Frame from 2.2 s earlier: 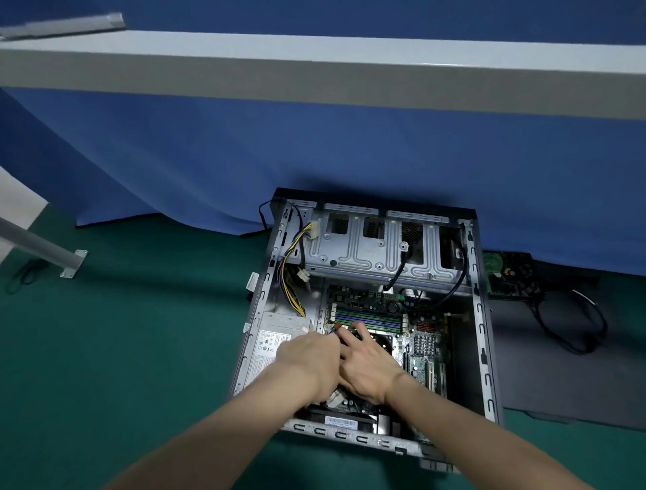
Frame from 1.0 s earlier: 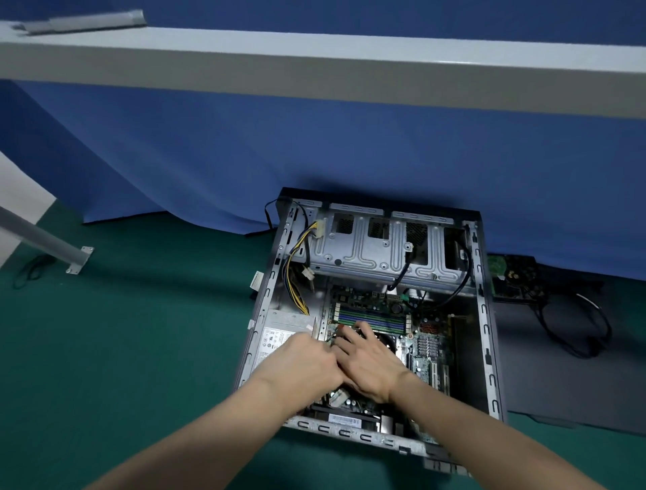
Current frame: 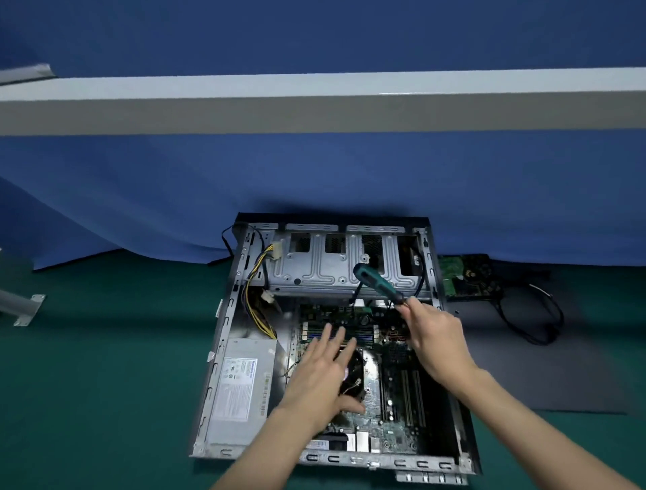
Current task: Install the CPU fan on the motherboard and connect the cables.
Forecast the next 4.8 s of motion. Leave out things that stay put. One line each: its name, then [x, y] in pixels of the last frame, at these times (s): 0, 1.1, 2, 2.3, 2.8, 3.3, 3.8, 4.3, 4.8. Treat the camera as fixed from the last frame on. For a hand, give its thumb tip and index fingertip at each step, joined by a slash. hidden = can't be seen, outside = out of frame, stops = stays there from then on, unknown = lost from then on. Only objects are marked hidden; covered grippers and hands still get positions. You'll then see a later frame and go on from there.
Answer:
teal-handled screwdriver: [384, 288] [436, 286] [451, 337] hidden hidden hidden hidden hidden hidden
left hand: [368, 402]/[356, 327] [349, 380]/[348, 372] [344, 371]/[350, 366] [367, 398]/[361, 395] [375, 402]/[373, 397] [374, 405]/[371, 405] [371, 406]/[371, 408] [374, 407]/[380, 415] [298, 328]/[304, 324]
right hand: [405, 310]/[414, 320] [443, 310]/[442, 320] [459, 345]/[471, 364] [467, 312]/[476, 338] [437, 325]/[448, 340] [439, 325]/[446, 339] [439, 326]/[446, 340] [439, 326]/[446, 339] [357, 364]/[367, 347]

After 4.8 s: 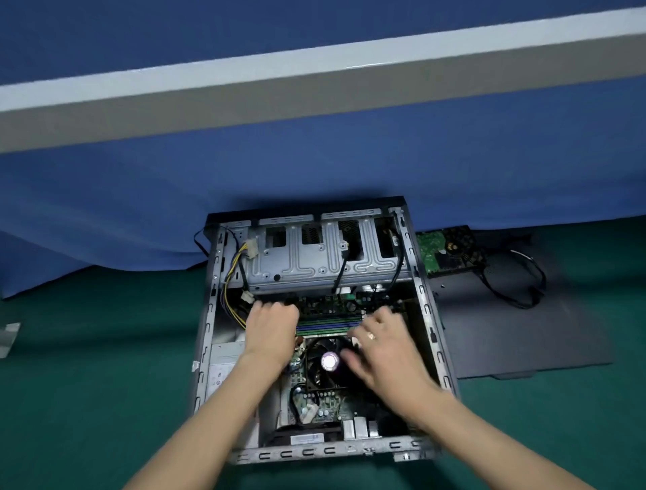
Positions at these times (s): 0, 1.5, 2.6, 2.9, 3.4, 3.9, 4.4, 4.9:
left hand: [283, 325]/[288, 319] [282, 330]/[286, 315] [283, 339]/[275, 336] [286, 338]/[281, 316] [281, 339]/[281, 325] [282, 346]/[278, 335] [284, 346]/[282, 334] [279, 305]/[262, 289]
right hand: [344, 353]/[352, 335] [309, 392]/[308, 329] stops

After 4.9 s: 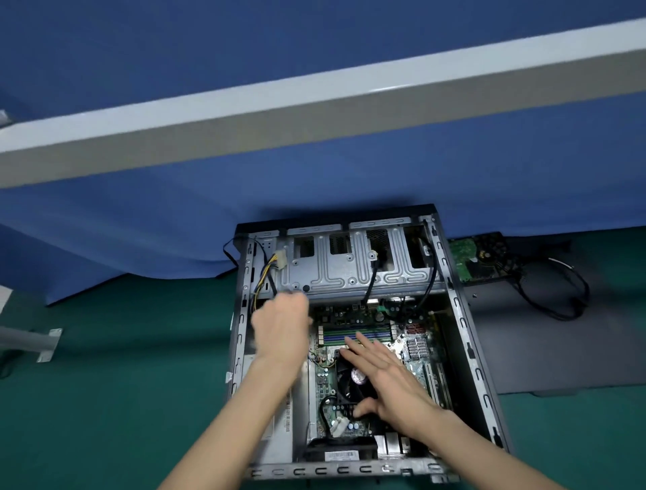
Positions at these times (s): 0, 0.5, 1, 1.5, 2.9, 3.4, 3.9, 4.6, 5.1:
yellow and black power cable with large white connector: [258, 287] [271, 268] [305, 334] [311, 319] [316, 315] stops
black cable with yellow connector: [370, 285] [370, 285] [370, 285] [370, 285] [406, 299] [417, 286] [397, 285] [401, 283] [405, 282]
left hand: [310, 316]/[293, 300] [271, 271]/[265, 271] [351, 330]/[354, 325] [351, 317]/[364, 312] [373, 305]/[367, 303] [374, 307]/[368, 298] [373, 303]/[373, 291] [374, 297]/[374, 284] [371, 308]/[370, 297]
right hand: [344, 408]/[337, 342] [377, 355]/[374, 333] [404, 306]/[405, 295] [424, 297]/[429, 287] [428, 296]/[434, 288] [409, 276]/[422, 291] [401, 256]/[421, 269] [404, 256]/[427, 269] [415, 250]/[429, 267]

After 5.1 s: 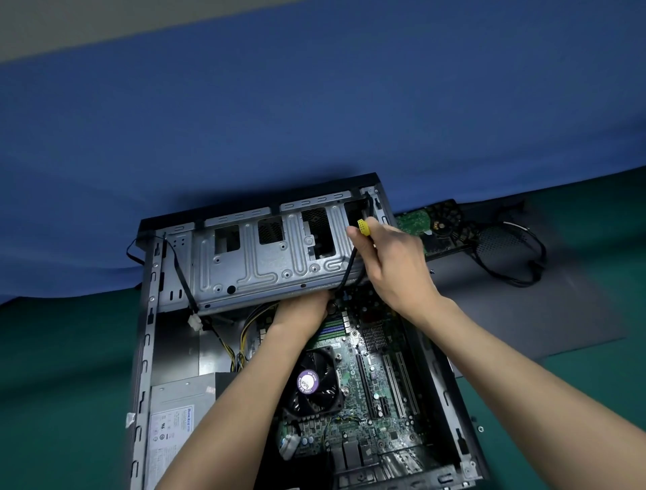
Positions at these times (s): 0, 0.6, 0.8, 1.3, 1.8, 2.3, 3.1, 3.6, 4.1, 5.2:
black cable with yellow connector: [348, 268] [352, 269] [353, 277] [351, 329] [371, 328] [382, 310] [380, 319] [379, 315] [379, 317] [336, 310]
left hand: [320, 300]/[319, 288] [325, 286]/[322, 268] [315, 306]/[317, 293] [346, 338]/[344, 329] [375, 330]/[370, 323] [384, 313]/[378, 312] [380, 324]/[382, 314] [383, 319]/[384, 326] [383, 318]/[377, 316] [384, 313]/[379, 300]
right hand: [354, 228]/[371, 247] [355, 235]/[366, 248] [357, 253]/[365, 261] [331, 341]/[351, 341] [406, 271]/[419, 266] [393, 267]/[403, 265] [386, 321]/[395, 335] [386, 325]/[381, 322] [410, 243]/[415, 275] [414, 244]/[417, 272]

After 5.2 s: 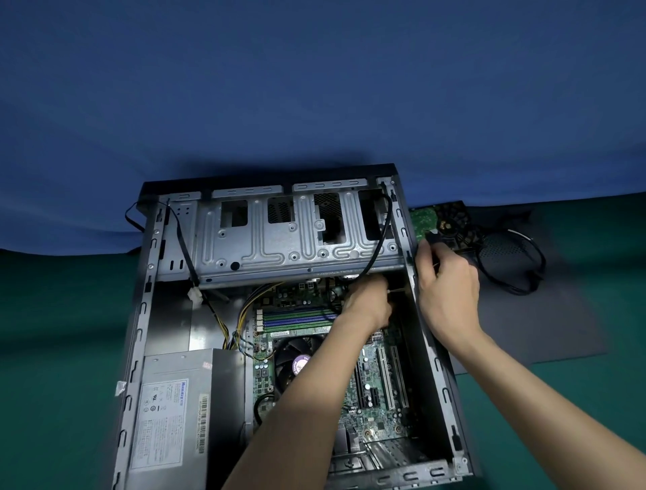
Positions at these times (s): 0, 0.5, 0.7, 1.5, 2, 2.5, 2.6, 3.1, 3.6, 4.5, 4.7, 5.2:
black cable with yellow connector: [334, 298] [328, 304] [328, 306] [349, 318] stops
black cable with orange connector: [378, 248] [378, 248] [378, 248] [325, 232] [388, 303] [403, 360] [395, 368] [307, 368] [314, 361] [314, 365] stops
left hand: [383, 307]/[379, 293] [388, 307]/[383, 302] [381, 305]/[378, 295] [334, 246]/[343, 270] [388, 310]/[395, 316] [403, 343]/[397, 364] [395, 351]/[389, 367] [402, 401]/[396, 404] [403, 404]/[398, 388] [397, 405]/[396, 380] [395, 405]/[395, 376] [401, 413]/[401, 375]
right hand: [427, 240]/[426, 269] [425, 242]/[426, 269] [424, 242]/[425, 269] [428, 239]/[425, 255] [392, 275]/[354, 280] [402, 336]/[398, 354] [396, 339]/[403, 356] [403, 306]/[418, 278] stops

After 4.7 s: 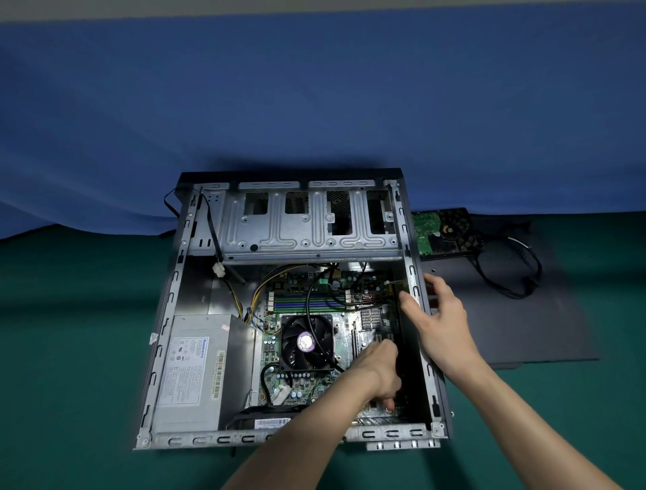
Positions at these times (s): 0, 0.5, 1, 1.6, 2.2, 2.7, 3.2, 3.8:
black cable with orange connector: [315, 337] [318, 337] [320, 335] [320, 334] [285, 361] [203, 274] stops
yellow and black power cable with small white connector: [231, 289] [231, 289] [231, 289] [231, 289] [231, 289] [231, 289] [228, 273] [263, 303]
left hand: [387, 385]/[390, 361] [393, 392]/[396, 361] [389, 387]/[396, 354] [385, 375]/[395, 360] [303, 290]/[312, 286] [253, 297]/[254, 302] [234, 262]/[209, 275] [271, 302]/[258, 296]
right hand: [401, 292]/[416, 271] [401, 291]/[417, 270] [402, 292]/[416, 270] [403, 291]/[418, 271] [401, 284]/[417, 267] [265, 352]/[261, 339] [277, 309]/[270, 305] [244, 328]/[237, 305]

